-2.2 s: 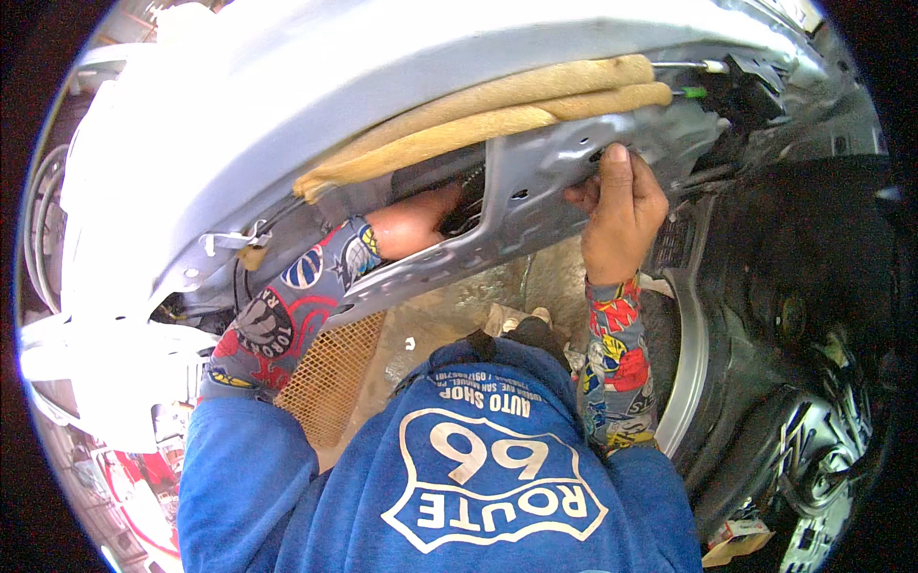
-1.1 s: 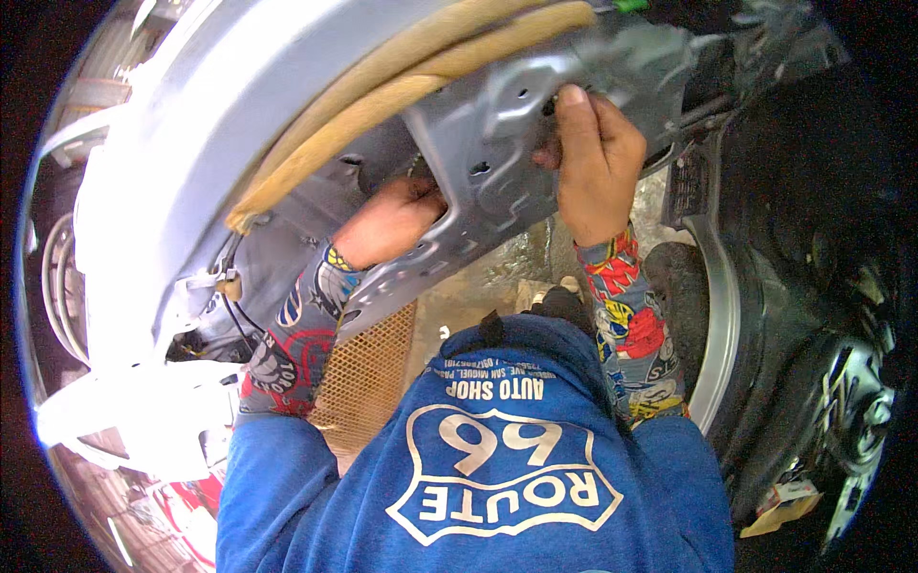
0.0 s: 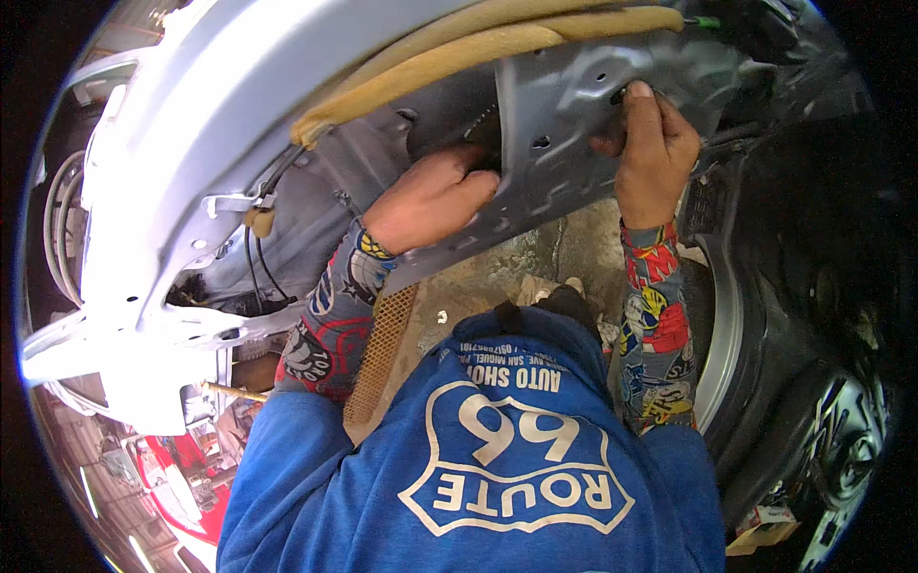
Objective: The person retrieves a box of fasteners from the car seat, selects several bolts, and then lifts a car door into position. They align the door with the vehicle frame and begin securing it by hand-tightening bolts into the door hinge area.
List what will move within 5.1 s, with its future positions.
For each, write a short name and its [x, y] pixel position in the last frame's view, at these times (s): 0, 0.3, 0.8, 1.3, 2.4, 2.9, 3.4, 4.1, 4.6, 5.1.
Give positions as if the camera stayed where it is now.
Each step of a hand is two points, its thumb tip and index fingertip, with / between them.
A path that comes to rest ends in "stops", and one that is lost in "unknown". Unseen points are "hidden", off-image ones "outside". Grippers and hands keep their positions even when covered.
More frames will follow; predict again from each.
toothed metal window regulator: [485, 139] [477, 141] [467, 140] [425, 139] [402, 126] [403, 121] [410, 128] hidden hidden [436, 110]
left hand: [500, 181]/[488, 179] [533, 195]/[498, 158] [523, 186]/[481, 163] [500, 180]/[457, 172] [482, 169]/[452, 153] [481, 164]/[459, 142] [476, 161]/[456, 145] [386, 134]/[377, 115] [400, 136]/[401, 113] [501, 161]/[470, 139]
right hand: [636, 85]/[612, 110] [627, 85]/[607, 114] [620, 78]/[605, 109] [575, 102]/[569, 125] [560, 270]/[561, 268] [568, 276]/[569, 275] [588, 320]/[588, 319] [637, 363]/[647, 349] [774, 497]/[781, 494] [773, 488]/[781, 488]

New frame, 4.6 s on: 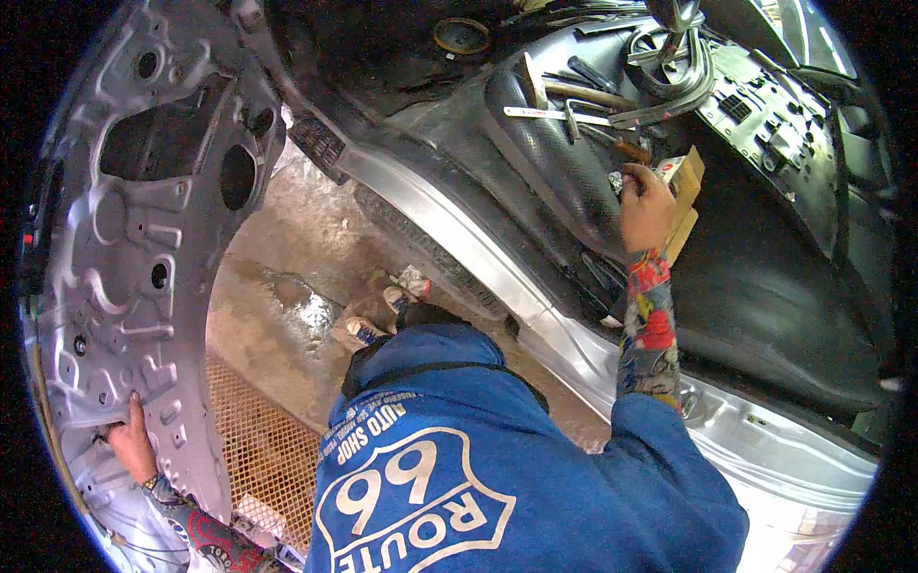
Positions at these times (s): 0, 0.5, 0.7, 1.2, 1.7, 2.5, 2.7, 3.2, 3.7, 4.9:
toothed metal window regulator: hidden [108, 395] [110, 393] [111, 392] [110, 393] [109, 385] [109, 384] [109, 380] stops
small silver bolt: hidden hidden hidden hidden [113, 273] [90, 285] [90, 283] [94, 273] stops
left hand: [133, 410]/[121, 399] [140, 373]/[131, 379] [140, 375]/[129, 378] [139, 373]/[129, 379] [139, 372]/[132, 382] stops
right hand: [621, 177]/[625, 166] [633, 165]/[642, 154] [634, 158]/[635, 151] [657, 145]/[673, 132] [119, 279]/[113, 261] [91, 283]/[87, 269] [89, 285]/[92, 269] [93, 279]/[98, 262] stops

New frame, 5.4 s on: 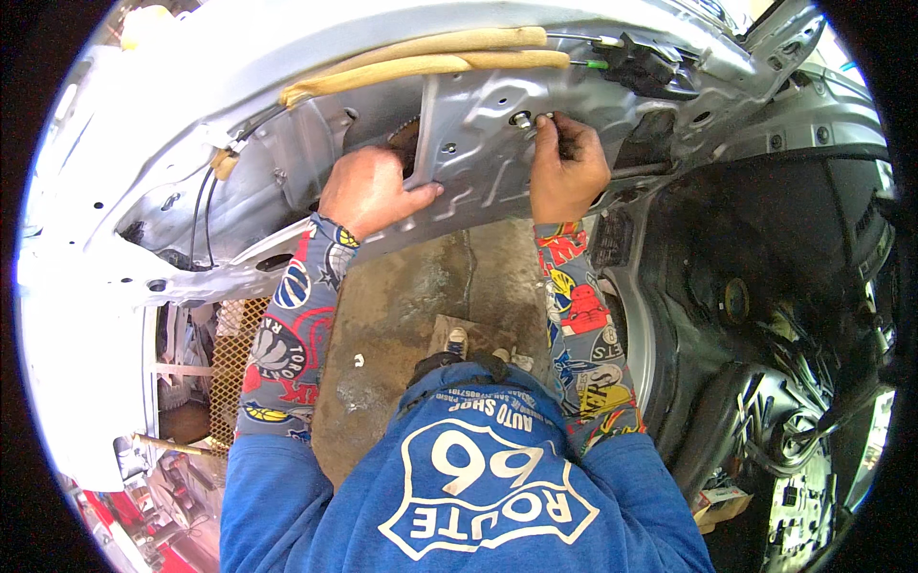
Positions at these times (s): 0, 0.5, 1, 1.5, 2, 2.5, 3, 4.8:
toothed metal window regulator: [406, 140] [413, 142] [419, 137] [418, 137] [417, 138] [415, 133] [414, 133] [371, 138]
small silver bolt: [548, 116] [552, 119] [558, 118] hidden hidden hidden [573, 128] [543, 119]
left hand: [433, 190]/[387, 183] [434, 192]/[389, 189] [439, 190]/[394, 185] [439, 192]/[393, 188] [441, 192]/[395, 186] [444, 191]/[397, 180] [442, 189]/[395, 181] [423, 181]/[404, 167]
right hand: [545, 121]/[555, 124] [546, 124]/[553, 125] [552, 124]/[560, 128] [586, 146]/[584, 142] [565, 120]/[556, 139] [563, 135]/[547, 144] [564, 137]/[578, 131] [538, 126]/[553, 123]

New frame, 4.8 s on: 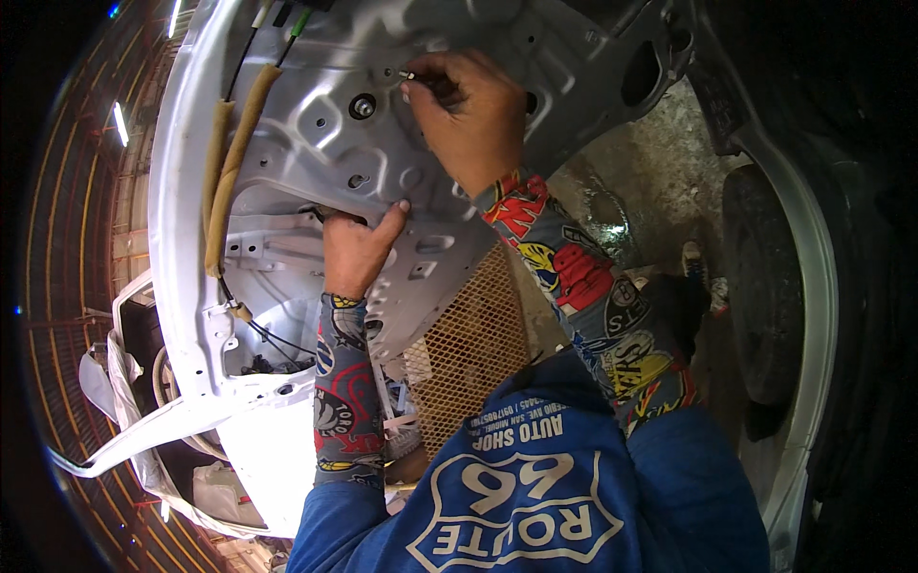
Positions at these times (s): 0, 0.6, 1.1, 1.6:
right hand: [415, 84]/[420, 68] [399, 87]/[397, 72] [398, 82]/[405, 69] [397, 82]/[413, 72]

